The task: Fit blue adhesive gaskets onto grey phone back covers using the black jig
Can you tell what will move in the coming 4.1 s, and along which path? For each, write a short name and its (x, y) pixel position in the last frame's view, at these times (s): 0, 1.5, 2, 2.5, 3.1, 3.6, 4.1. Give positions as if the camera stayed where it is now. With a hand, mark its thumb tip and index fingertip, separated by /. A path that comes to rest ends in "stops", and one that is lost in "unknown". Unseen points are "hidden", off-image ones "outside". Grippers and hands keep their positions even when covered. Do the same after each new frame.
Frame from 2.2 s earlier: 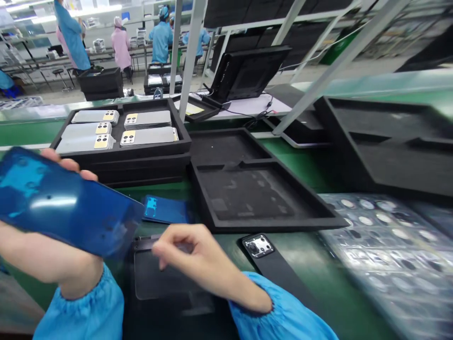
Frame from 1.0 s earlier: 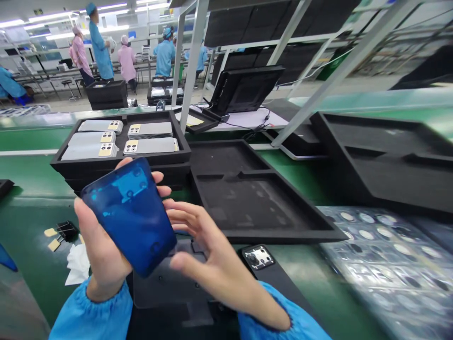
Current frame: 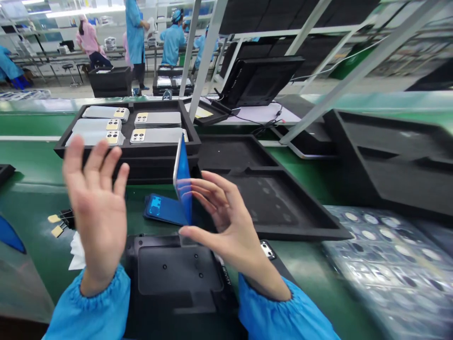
phone back cover with blue gasket: (183, 181) (169, 219) stops
clear strip of blue gaskets: (11, 236) (11, 236) (11, 236) outside hidden outside outside
blue adhesive gasket: hidden outside outside outside outside hidden (166, 287)
left hand: (73, 190)/(87, 141) (34, 322)/(43, 316) outside outside outside outside (119, 329)/(128, 305)

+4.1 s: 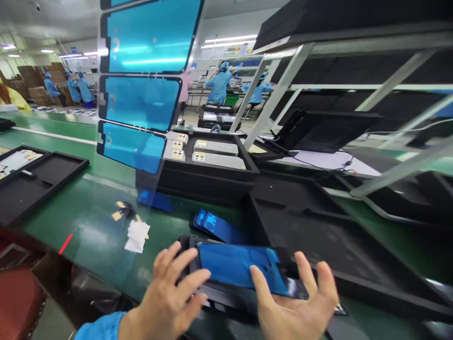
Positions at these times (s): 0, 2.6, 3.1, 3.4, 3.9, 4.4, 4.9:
blue adhesive gasket: (239, 266) (250, 262) (250, 262) (250, 262) hidden hidden hidden
grey phone back cover: hidden (268, 328) (258, 298) (254, 286) (249, 269) (249, 274) (245, 273)
left hand: (191, 287)/(202, 270) outside/(241, 288) (236, 324)/(220, 272) (194, 258)/(198, 250) (193, 234)/(187, 228) (208, 253)/(194, 238) (205, 255)/(192, 240)

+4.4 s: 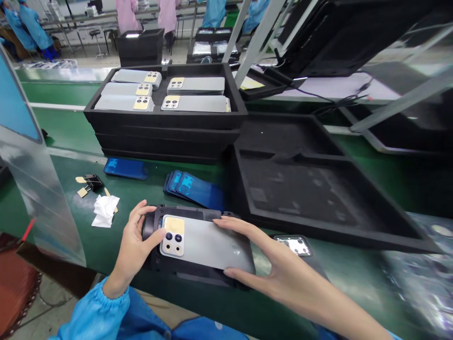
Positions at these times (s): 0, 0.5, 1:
right hand: (230, 263)/(215, 225) (224, 260)/(207, 224) (222, 258)/(208, 223)

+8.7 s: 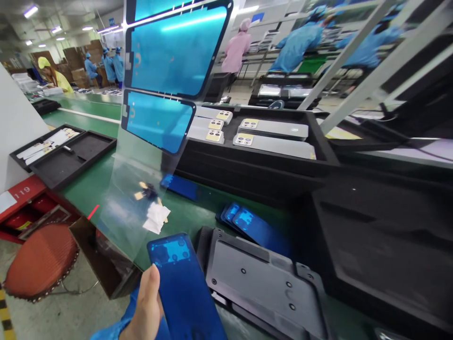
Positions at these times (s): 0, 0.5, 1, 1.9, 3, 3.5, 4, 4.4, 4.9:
clear strip of blue gaskets: (166, 80) (166, 80) (166, 80) (166, 80) (166, 80) (166, 80) (166, 80) (166, 80) (144, 109)
blue adhesive gasket: (184, 291) (183, 295) (156, 296) (163, 276) (170, 277) (194, 308) (275, 269) (258, 212) (258, 220)
grey phone back cover: (184, 291) (183, 295) (156, 296) (163, 276) (170, 277) (194, 308) (273, 268) (258, 212) (258, 220)
left hand: (152, 260)/(178, 278) (158, 269)/(148, 293) (157, 249)/(175, 230) (149, 235)/(173, 237) (147, 240)/(176, 237) (172, 271)/(187, 256) (155, 275)/(163, 246) (123, 218)/(124, 213) (118, 177)/(116, 176)

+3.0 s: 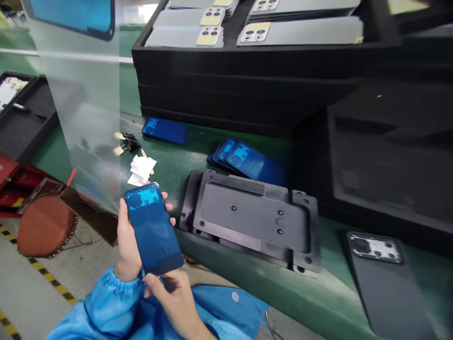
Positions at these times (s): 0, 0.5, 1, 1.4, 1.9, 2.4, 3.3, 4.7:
clear strip of blue gaskets: (81, 61) (81, 61) (81, 61) (81, 61) outside (64, 92) (121, 110) (87, 68)
blue adhesive gasket: (154, 230) (170, 258) (260, 207) (246, 147) (243, 156) (243, 160) stops
grey phone back cover: (154, 230) (170, 258) (257, 207) (246, 147) (243, 156) (243, 160) stops
blue adhesive gasket: (74, 15) (74, 15) (74, 15) (74, 15) (74, 15) (77, 165) (90, 219) (269, 208)
left hand: (124, 200)/(156, 191) (144, 231)/(164, 209) (121, 241)/(132, 207) (79, 185)/(79, 179) (72, 136)/(74, 135) (73, 213)/(78, 222) (90, 215)/(94, 213) (105, 210)/(98, 198)

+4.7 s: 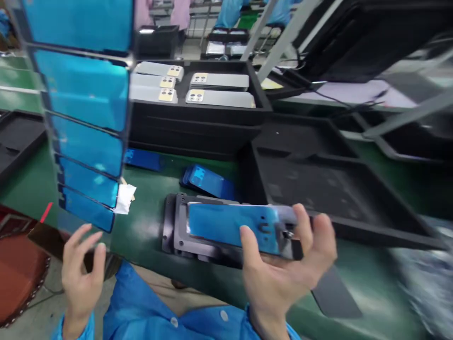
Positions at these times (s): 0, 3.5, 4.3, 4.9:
grey phone back cover: hidden (243, 277) (232, 228) (231, 228)
left hand: (95, 243)/(88, 231) (203, 231)/(193, 205) (194, 212)/(186, 196) (195, 215)/(185, 199)
right hand: (247, 225)/(332, 211) outside/(231, 278) (246, 244)/(249, 210) (246, 243)/(246, 210)

